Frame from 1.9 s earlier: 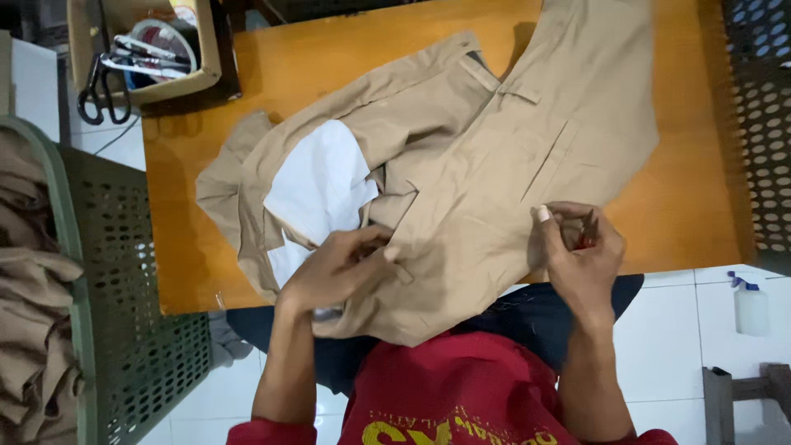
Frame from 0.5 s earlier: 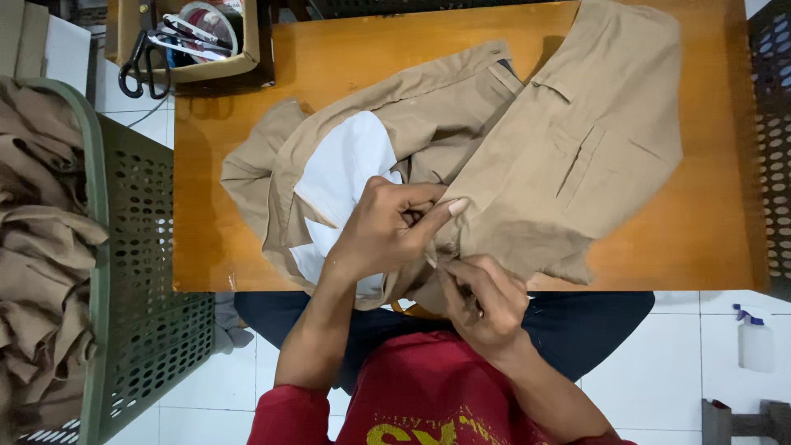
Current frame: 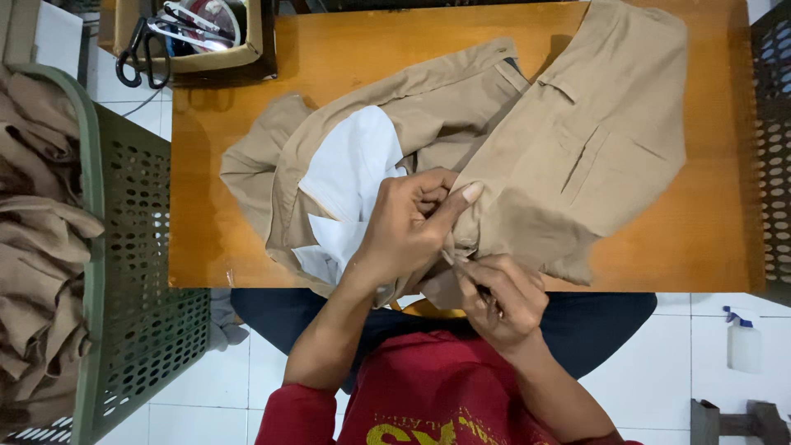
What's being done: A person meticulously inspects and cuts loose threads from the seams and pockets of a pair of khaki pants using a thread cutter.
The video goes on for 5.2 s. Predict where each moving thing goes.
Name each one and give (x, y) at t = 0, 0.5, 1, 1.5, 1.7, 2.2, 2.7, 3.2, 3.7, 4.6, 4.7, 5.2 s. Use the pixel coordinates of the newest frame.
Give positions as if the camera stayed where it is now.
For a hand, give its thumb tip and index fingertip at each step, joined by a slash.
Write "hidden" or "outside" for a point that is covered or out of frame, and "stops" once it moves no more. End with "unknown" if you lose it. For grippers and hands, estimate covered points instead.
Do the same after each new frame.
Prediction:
khaki pants: (463, 173) (466, 140) (473, 126) (472, 145) (469, 156) (470, 167) (471, 168) (474, 168) (474, 166) stops
red thread cutter: (487, 297) (558, 280) (582, 275) (547, 304) (531, 278) (544, 261) (560, 308) (561, 291) (550, 287) (563, 267) (573, 264) (558, 261)
left hand: (470, 192)/(472, 203) (502, 166)/(507, 170) (503, 132)/(502, 147) (472, 161)/(475, 169) (461, 186)/(465, 181) (466, 256)/(461, 205) (477, 275)/(473, 209) (477, 268)/(448, 156) (484, 265)/(487, 178) (483, 248)/(473, 202) (484, 251)/(470, 191) (498, 263)/(491, 204)
right hand: (460, 260)/(454, 269) (501, 238)/(520, 238) (508, 219)/(532, 198) (517, 235)/(508, 221) (501, 218)/(497, 218) (501, 225)/(501, 226) (510, 269)/(499, 264) (511, 259)/(501, 258) (519, 251)/(514, 247) (528, 251)/(533, 227) (547, 290)/(535, 228) (530, 266)/(535, 249)

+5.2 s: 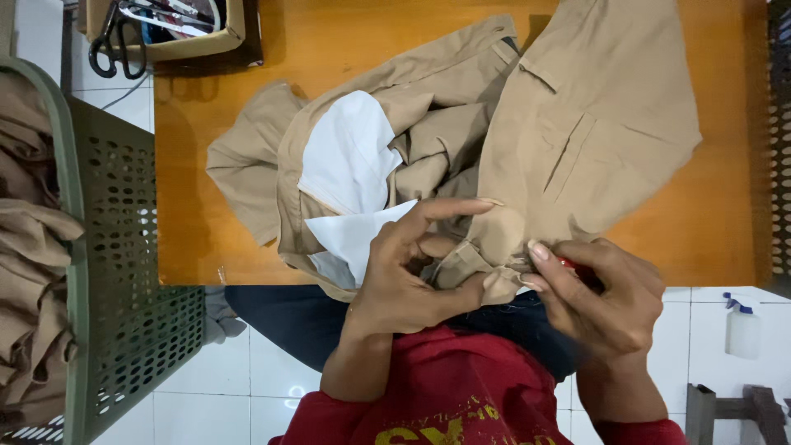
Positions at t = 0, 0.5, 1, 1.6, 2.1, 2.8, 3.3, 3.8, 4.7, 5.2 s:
red thread cutter: (559, 266) (557, 270) (555, 270) (554, 268) (566, 278) (549, 267) (538, 260) (563, 247) (561, 256) (559, 259)
left hand: (495, 269)/(487, 207) (496, 273)/(492, 201) (491, 275)/(492, 201) (488, 267)/(483, 205) (490, 261)/(478, 225) (496, 244)/(492, 182) (478, 237)/(489, 179) (480, 251)/(489, 183) (493, 256)/(496, 180) (491, 247)/(496, 173)
right hand: (529, 270)/(535, 252) (531, 274)/(534, 260) (525, 273)/(530, 261) (522, 268)/(525, 257) (532, 301)/(550, 243) (517, 245)/(495, 239) (499, 236)/(495, 241) (521, 221)/(518, 224) (535, 257)/(529, 245) (525, 268)/(521, 246)

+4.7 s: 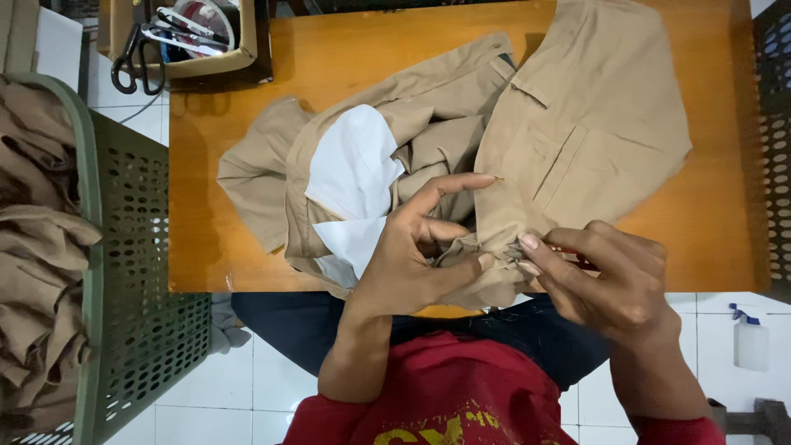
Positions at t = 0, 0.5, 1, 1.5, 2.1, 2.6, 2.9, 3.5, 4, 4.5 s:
red thread cutter: (556, 256) (554, 259) (544, 254) (550, 256) (531, 281) (616, 269) (604, 306) (540, 248) (561, 327) (557, 266)
left hand: (491, 255)/(493, 184) (490, 247)/(493, 177) (486, 243)/(490, 173) (483, 240)/(485, 177) (475, 240)/(475, 169) (450, 231)/(446, 179) (434, 236)/(412, 195) (438, 241)/(436, 192) (444, 247)/(454, 217) (455, 253)/(449, 199)
right hand: (532, 258)/(526, 246) (523, 268)/(519, 247) (516, 262)/(514, 245) (541, 257)/(536, 232) (495, 254)/(491, 237) (564, 253)/(566, 253) (552, 305)/(566, 315) (484, 241)/(487, 234) (510, 342)/(542, 346) (503, 245)/(511, 235)

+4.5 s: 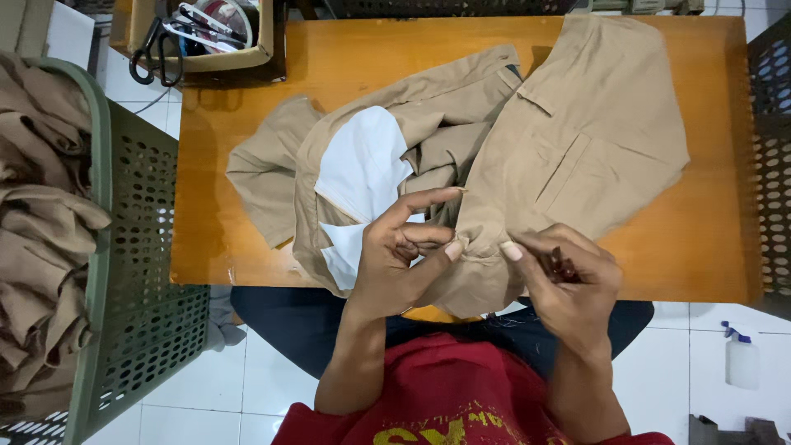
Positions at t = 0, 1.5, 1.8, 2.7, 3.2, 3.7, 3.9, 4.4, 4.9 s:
red thread cutter: (560, 265) (537, 285) (541, 290) (561, 334) (539, 292) (533, 277) (541, 267) (550, 274) (550, 275)
left hand: (461, 249)/(457, 196) (463, 260)/(454, 211) (469, 258)/(456, 212) (458, 242)/(438, 211) (472, 259)/(430, 198) (482, 255)/(474, 203) (481, 256)/(473, 204) (487, 254)/(479, 206) (489, 257)/(466, 210)
right hand: (507, 243)/(515, 234) (494, 259)/(492, 263) (497, 258)/(491, 263) (519, 352)/(526, 350) (483, 264)/(492, 278) (488, 255)/(487, 265) (489, 251)/(489, 261) (508, 266)/(509, 274) (507, 269)/(511, 276)

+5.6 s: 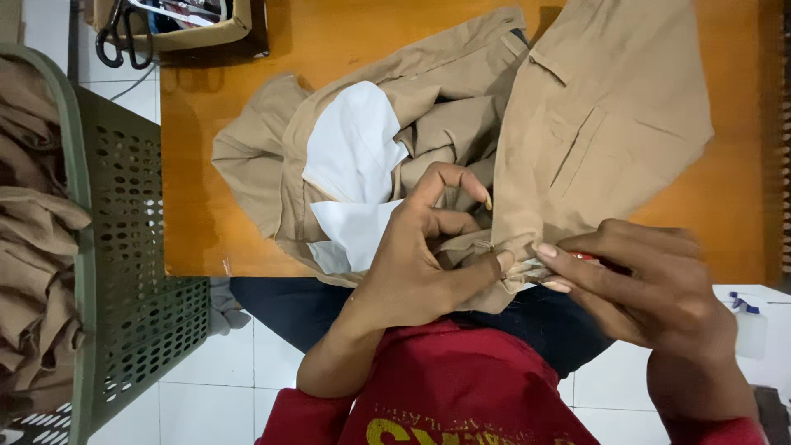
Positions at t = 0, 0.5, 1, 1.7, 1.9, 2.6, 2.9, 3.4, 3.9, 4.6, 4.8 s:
red thread cutter: (569, 260) (561, 263) (559, 258) (559, 255) (558, 254) (559, 254) (560, 255) (577, 255) (590, 186) (569, 74) (580, 74)
left hand: (512, 256)/(483, 205) (509, 254)/(478, 207) (506, 252)/(475, 207) (507, 253)/(476, 213) (507, 251)/(476, 209) (505, 248)/(472, 206) (503, 247)/(468, 207) (500, 247)/(473, 207) (442, 249)/(420, 195) (393, 229)/(390, 254) (400, 230)/(378, 260)
right hand: (552, 276)/(541, 253) (542, 277)/(534, 256) (541, 268)/(532, 253) (545, 270)/(536, 251) (544, 270)/(533, 249) (533, 268)/(527, 250) (543, 264)/(538, 250) (565, 259)/(563, 229) (556, 168)/(566, 171) (557, 99)/(558, 89) (574, 86)/(569, 88)

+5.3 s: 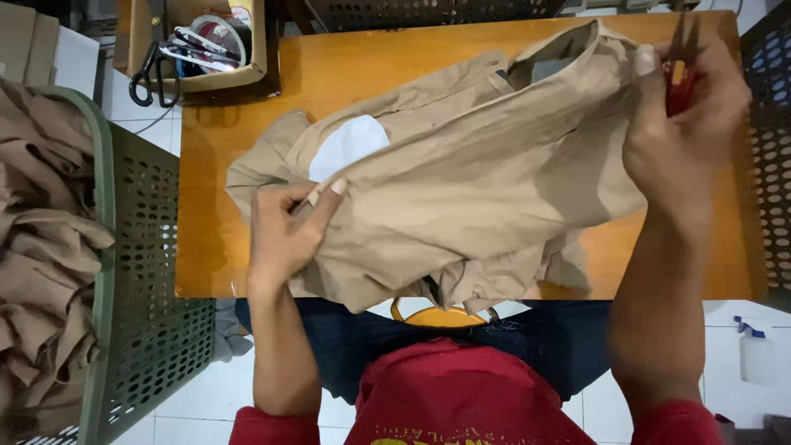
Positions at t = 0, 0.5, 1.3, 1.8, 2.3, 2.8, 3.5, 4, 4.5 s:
red thread cutter: (679, 72) (582, 145) (528, 307) (499, 347) (480, 328) (482, 325) (493, 319) (532, 341) (553, 307)
left hand: (343, 184)/(296, 222) (499, 196)/(480, 173) (452, 197)/(402, 217) (432, 207)/(413, 231) (464, 253)/(441, 220) (440, 231)/(435, 247) (455, 205)/(432, 201) (501, 264)/(505, 228) (495, 267)/(494, 227)
right hand: (651, 51)/(651, 67) (535, 103)/(544, 114) (517, 278)/(515, 266) (509, 313)/(495, 305) (481, 304)/(478, 297) (480, 307)/(483, 297) (495, 291)/(482, 276) (518, 285)/(511, 286) (516, 266)/(536, 247)

